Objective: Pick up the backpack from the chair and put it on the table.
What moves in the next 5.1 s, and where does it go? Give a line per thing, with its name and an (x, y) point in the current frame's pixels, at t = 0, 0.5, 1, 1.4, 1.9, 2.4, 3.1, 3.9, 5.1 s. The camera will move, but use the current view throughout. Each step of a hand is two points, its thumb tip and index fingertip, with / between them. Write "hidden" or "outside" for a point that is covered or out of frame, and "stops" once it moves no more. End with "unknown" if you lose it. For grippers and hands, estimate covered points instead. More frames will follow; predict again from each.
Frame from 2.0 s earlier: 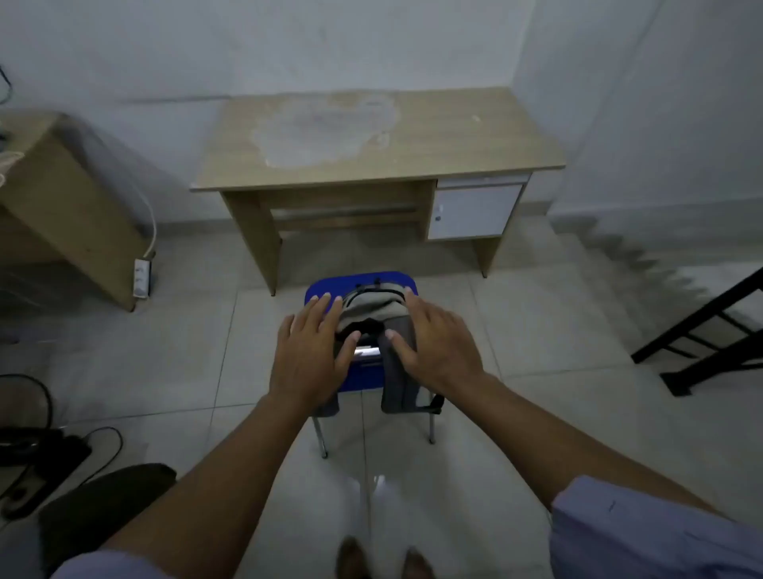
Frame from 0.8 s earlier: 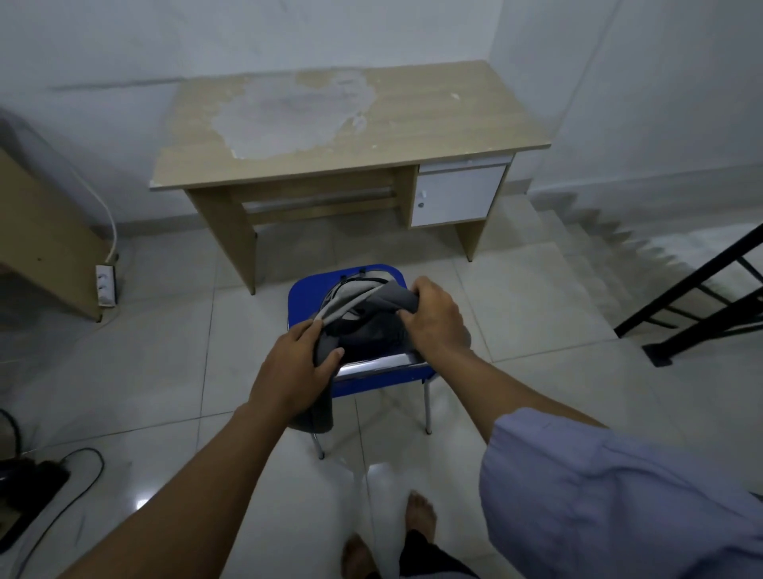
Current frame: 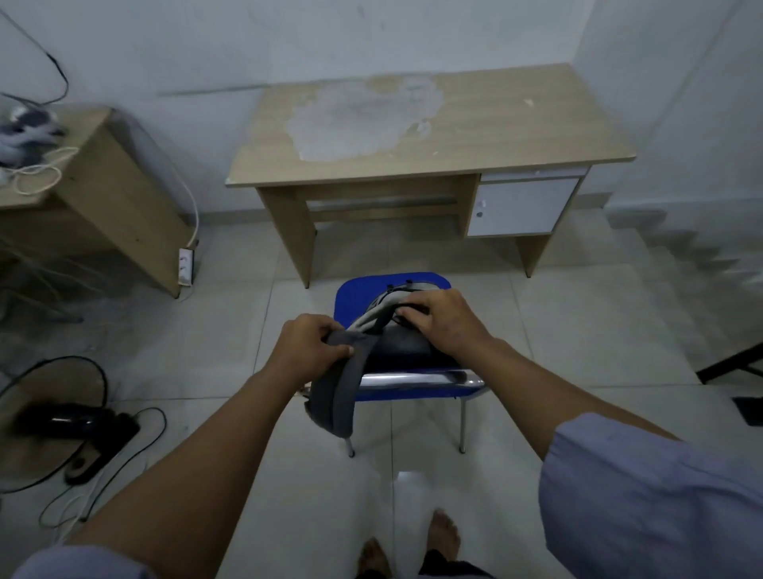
gray printed backpack: (384, 331) (382, 323) (368, 309) (384, 315) (392, 321) (398, 347) (393, 313) (536, 117) (576, 21)
left hand: (354, 348)/(346, 337) (331, 316)/(331, 303) (333, 281)/(329, 281) (326, 265)/(323, 307) (352, 283)/(346, 328) (377, 312)/(371, 341) (362, 277)/(353, 291) (506, 43)/(488, 30) outside
right hand: (401, 308)/(391, 299) (395, 277)/(389, 271) (380, 253)/(379, 251) (405, 278)/(407, 286) (422, 251)/(424, 291) (407, 310)/(420, 339) (426, 289)/(433, 280) (605, 64)/(623, 38) outside

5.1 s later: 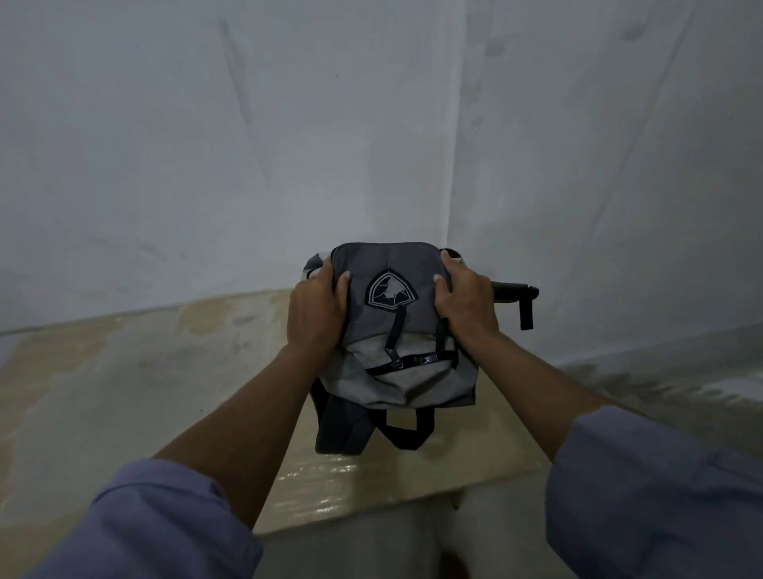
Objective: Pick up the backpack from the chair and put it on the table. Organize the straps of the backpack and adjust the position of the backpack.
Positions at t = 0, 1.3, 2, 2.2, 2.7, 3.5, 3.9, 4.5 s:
gray printed backpack: (392, 325) (399, 310) (416, 332) (412, 336) (407, 334) (395, 322) (404, 319) (401, 313)
left hand: (344, 272)/(330, 261) (380, 303)/(355, 292) (448, 252)/(428, 248) (450, 247)/(429, 244) (432, 245)/(427, 254) (401, 226)/(400, 225) (420, 238)/(416, 245) (379, 228)/(373, 235)
right hand: (438, 277)/(445, 255) (438, 307)/(443, 291) (485, 287)/(485, 303) (481, 288)/(489, 305) (460, 277)/(468, 288) (428, 258)/(433, 253) (425, 250)/(423, 262) (398, 224)/(398, 225)

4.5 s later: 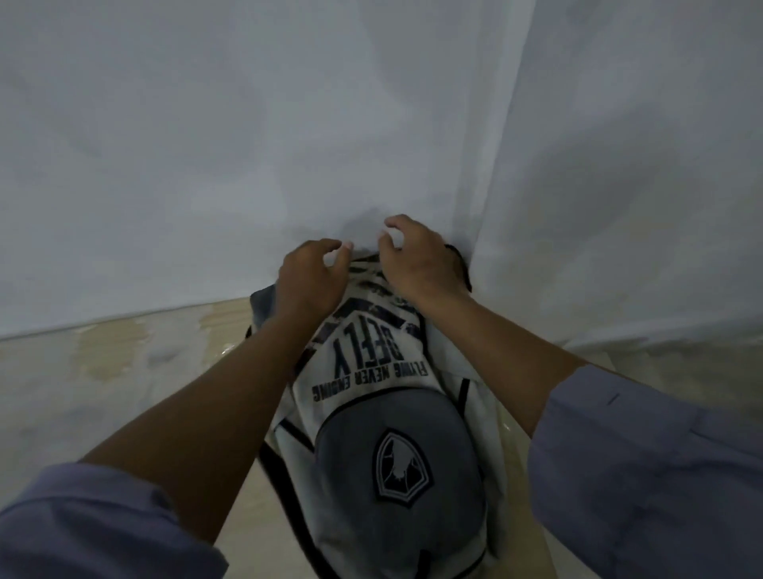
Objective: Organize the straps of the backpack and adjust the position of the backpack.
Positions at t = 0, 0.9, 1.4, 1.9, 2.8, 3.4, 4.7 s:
gray printed backpack: (384, 406) (394, 408) (391, 415) (392, 404) (398, 402) (379, 389) (392, 398)
left hand: (348, 239)/(341, 241) (255, 341)/(261, 346) (262, 374)/(241, 391) (269, 328)/(257, 332) (269, 309)/(284, 311) (294, 381)/(283, 400) (328, 463)/(286, 450)
right hand: (384, 230)/(386, 222) (254, 320)/(277, 283) (272, 302)/(280, 284) (275, 272)/(275, 262) (286, 281)/(295, 263) (406, 369)/(440, 337) (464, 442)/(505, 411)

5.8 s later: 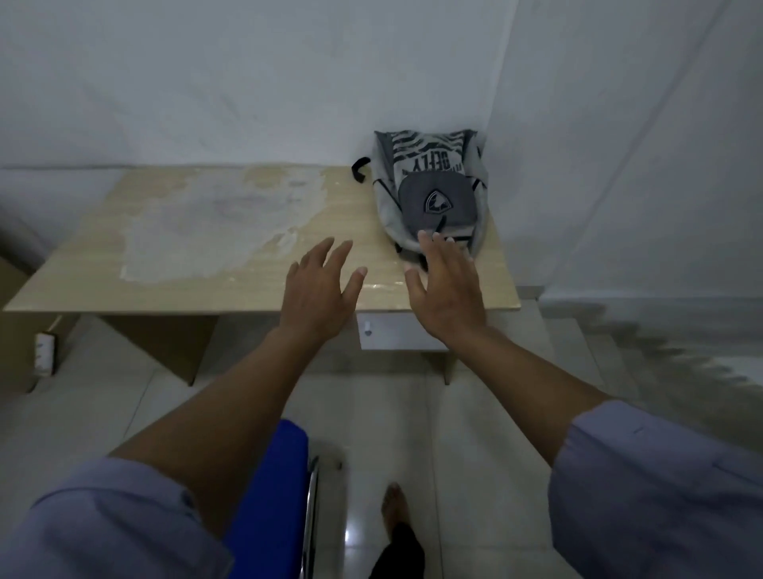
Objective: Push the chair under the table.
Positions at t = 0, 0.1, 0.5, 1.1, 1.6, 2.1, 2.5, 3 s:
blue chair with chrome frame: (272, 501) (272, 501) (272, 501) (272, 501) (272, 501) (272, 501) (272, 501) (271, 366)
left hand: (361, 269)/(346, 241) (347, 298)/(331, 266) (219, 455)/(216, 402) outside outside outside (69, 551)/(77, 528) (137, 405)/(137, 403)
right hand: (409, 265)/(423, 234) (396, 294)/(411, 260) (291, 447)/(319, 390) outside outside outside (165, 548)/(168, 543) (220, 407)/(224, 401)

